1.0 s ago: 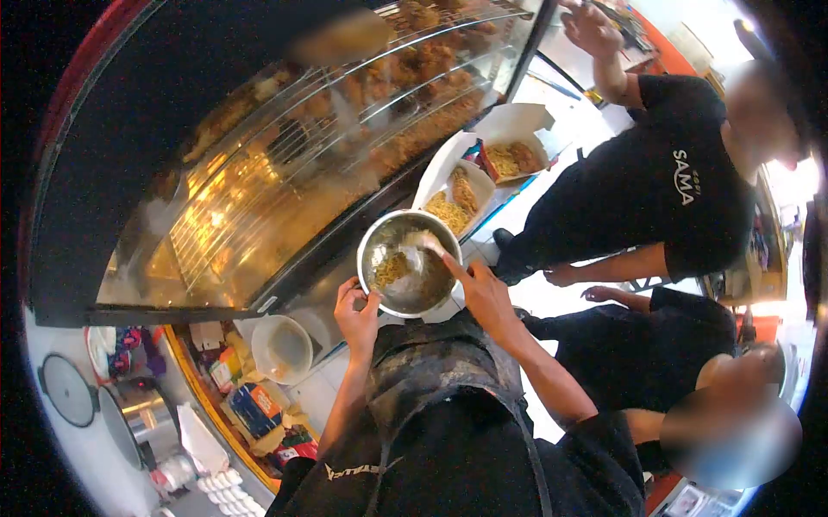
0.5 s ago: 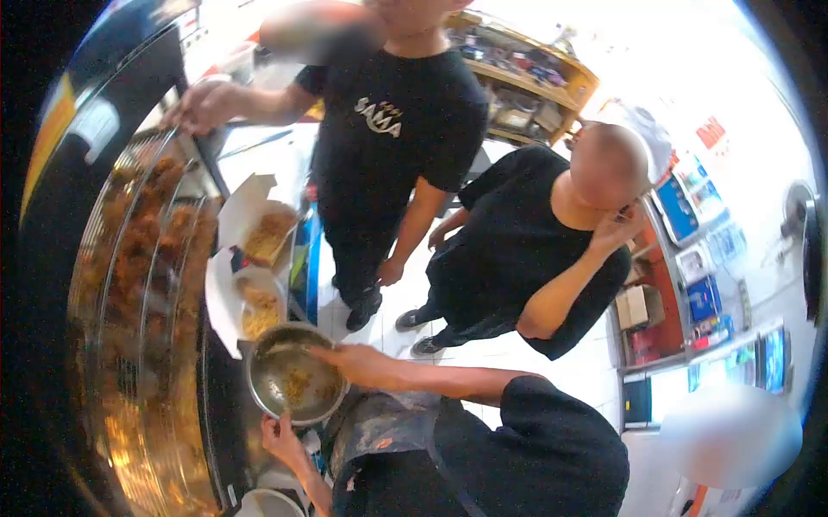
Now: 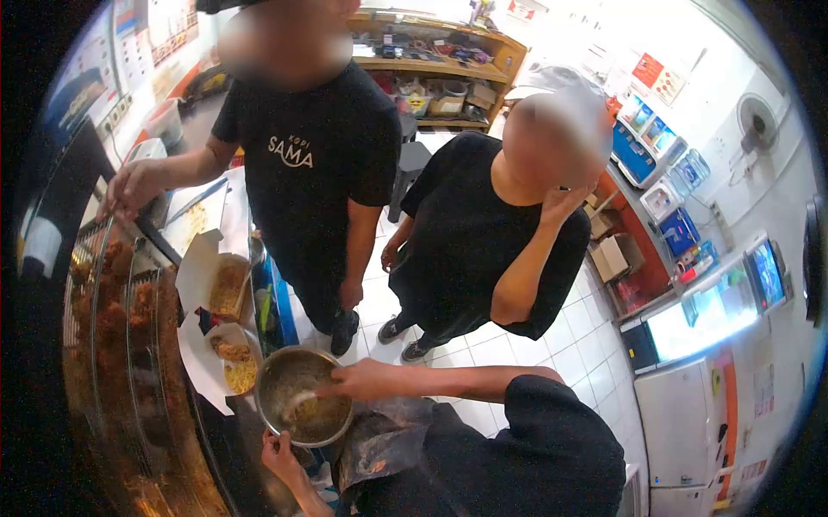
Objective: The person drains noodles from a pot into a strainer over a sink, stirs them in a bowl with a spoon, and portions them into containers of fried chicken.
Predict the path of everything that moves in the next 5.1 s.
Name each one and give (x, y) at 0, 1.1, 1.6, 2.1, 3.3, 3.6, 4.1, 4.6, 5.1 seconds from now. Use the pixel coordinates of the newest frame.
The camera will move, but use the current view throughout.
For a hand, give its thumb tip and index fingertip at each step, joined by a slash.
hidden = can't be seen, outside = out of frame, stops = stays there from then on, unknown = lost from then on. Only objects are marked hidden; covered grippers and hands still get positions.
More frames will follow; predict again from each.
stainless steel mixing bowl: (305, 396) (348, 406) (347, 403) (344, 385) (339, 406) (339, 404) (318, 389) (272, 388) (254, 351)
large serving spoon: (308, 396) (352, 375) (348, 372) (353, 341) (365, 411) (363, 411) (338, 384) (292, 381) (272, 340)
left hand: (285, 435)/(286, 445) (315, 431)/(313, 439) (319, 428)/(312, 429) (317, 412)/(310, 410) (306, 430)/(302, 435) (310, 429)/(307, 435) (293, 426)/(293, 435) (263, 436)/(258, 430) (246, 400)/(247, 397)
right hand: (356, 392)/(318, 391) (391, 387)/(368, 374) (389, 385)/(366, 373) (393, 357)/(368, 343) (398, 405)/(379, 401) (395, 407)/(379, 404) (379, 380)/(364, 381) (333, 372)/(319, 370) (303, 343)/(293, 336)

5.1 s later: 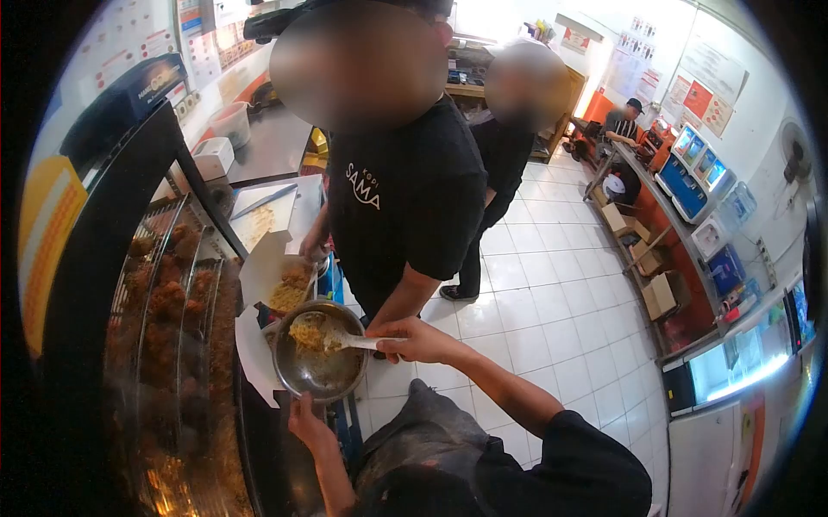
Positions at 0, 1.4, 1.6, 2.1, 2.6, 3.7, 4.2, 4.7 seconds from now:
stainless steel mixing bowl: (321, 350) (304, 471) (298, 467) (291, 467) (294, 468) (290, 455) (301, 455) (375, 451)
large serving spoon: (347, 340) (295, 290) (283, 295) (294, 375) (287, 366) (287, 387) (299, 429) (401, 456)
left hand: (305, 395)/(305, 392) (314, 509)/(319, 515) (309, 506)/(309, 508) (301, 504)/(306, 509) (305, 506)/(306, 507) (296, 490)/(301, 494) (302, 491)/(303, 497) (365, 477)/(363, 484)
right hand: (378, 346)/(367, 340) (304, 299)/(304, 290) (306, 306)/(302, 300) (318, 369)/(301, 359) (323, 366)/(305, 361) (334, 387)/(318, 377) (354, 416)/(326, 419) (419, 442)/(414, 441)

